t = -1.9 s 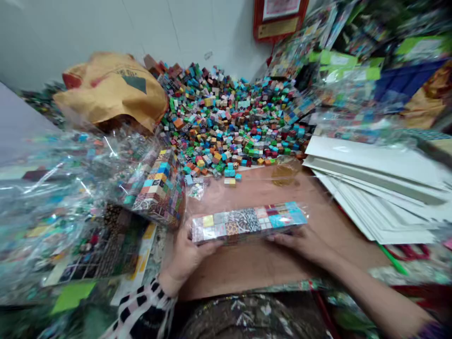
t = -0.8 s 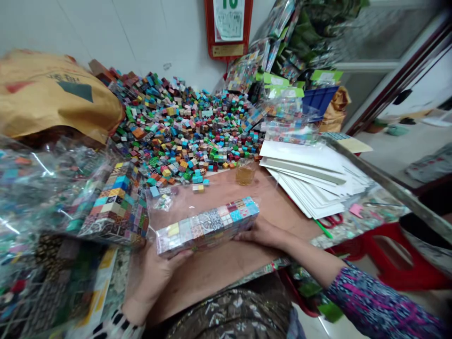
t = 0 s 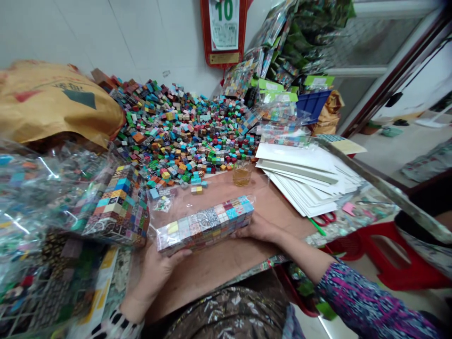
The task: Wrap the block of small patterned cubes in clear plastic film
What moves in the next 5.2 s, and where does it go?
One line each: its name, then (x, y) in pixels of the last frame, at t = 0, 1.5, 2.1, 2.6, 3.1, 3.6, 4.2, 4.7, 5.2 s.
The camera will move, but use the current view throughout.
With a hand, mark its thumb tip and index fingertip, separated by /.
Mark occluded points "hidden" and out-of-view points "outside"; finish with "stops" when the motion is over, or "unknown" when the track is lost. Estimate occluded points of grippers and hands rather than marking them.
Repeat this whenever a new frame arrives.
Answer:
left hand: (190, 247)/(182, 231) (134, 239)/(134, 236) (162, 240)/(154, 246) (157, 244)/(155, 253) (156, 245)/(155, 252) (154, 248)/(154, 252) (166, 250)/(146, 230) (165, 243)/(157, 224) (167, 245)/(160, 227)
right hand: (232, 239)/(227, 223) (231, 238)/(227, 224) (231, 238)/(228, 224) (231, 238)/(226, 224) (231, 238)/(227, 224) (231, 239)/(228, 224) (231, 238)/(227, 223) (231, 238)/(229, 221) (243, 221)/(238, 201)

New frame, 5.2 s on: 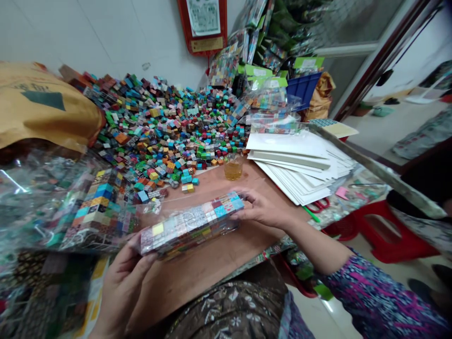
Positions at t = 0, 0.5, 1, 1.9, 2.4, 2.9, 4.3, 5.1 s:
block of patterned cubes in clear plastic film: (194, 225) (194, 226) (195, 226) (194, 226) (195, 225) (194, 225) (204, 225) (203, 225)
left hand: (153, 252)/(147, 233) (162, 251)/(157, 241) (174, 253)/(164, 254) (176, 255)/(165, 261) (175, 255)/(166, 261) (176, 256)/(167, 261) (178, 260)/(172, 257) (176, 251)/(162, 233)
right hand: (232, 219)/(226, 198) (229, 226)/(226, 205) (227, 231)/(223, 215) (240, 216)/(244, 201) (245, 205)/(246, 202) (246, 205)/(249, 203) (225, 226)/(225, 206) (225, 227)/(221, 211)

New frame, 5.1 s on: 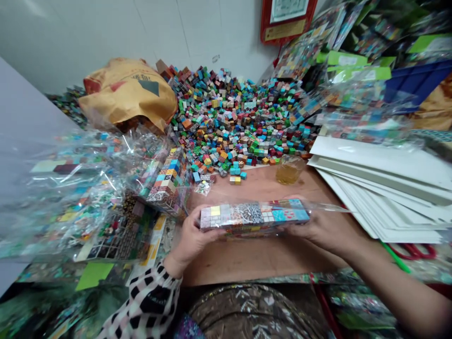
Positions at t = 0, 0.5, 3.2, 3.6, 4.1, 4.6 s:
block of patterned cubes in clear plastic film: (254, 217) (256, 219) (249, 207) (246, 206) (246, 206) (252, 206)
left hand: (225, 231)/(214, 211) (227, 235)/(219, 216) (227, 213)/(219, 197) (229, 214)/(221, 197) (232, 220)/(226, 210) unknown
right hand: (279, 226)/(275, 210) (273, 232)/(267, 227) (289, 224)/(284, 203) (283, 228)/(280, 213) (280, 233)/(277, 212) (279, 222)/(277, 205)

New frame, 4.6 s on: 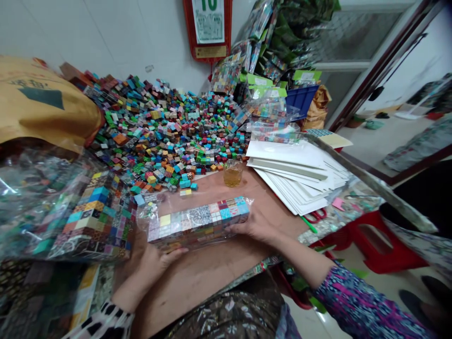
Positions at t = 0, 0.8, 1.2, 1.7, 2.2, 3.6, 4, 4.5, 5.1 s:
right hand: (226, 232)/(224, 214) (226, 238)/(222, 223) (225, 238)/(222, 224) (224, 235)/(223, 221) stops

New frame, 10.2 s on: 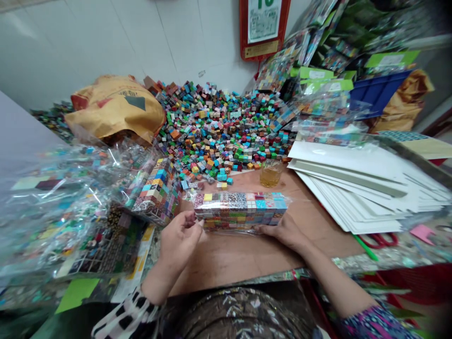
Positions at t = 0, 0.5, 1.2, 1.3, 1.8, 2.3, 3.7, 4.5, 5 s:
left hand: (198, 220)/(197, 216) (194, 219)/(197, 223) (196, 224)/(198, 221) (197, 226)/(200, 223) (197, 226)/(195, 236) (198, 228)/(200, 235) (201, 228)/(203, 236) (203, 227)/(205, 230) (209, 220)/(194, 192)
right hand: (255, 228)/(253, 214) (255, 228)/(253, 213) (255, 229)/(254, 214) (255, 229)/(253, 214) (255, 229)/(253, 214) (255, 228)/(254, 214) (255, 227)/(253, 210) (255, 228)/(255, 214) (278, 221)/(286, 206)

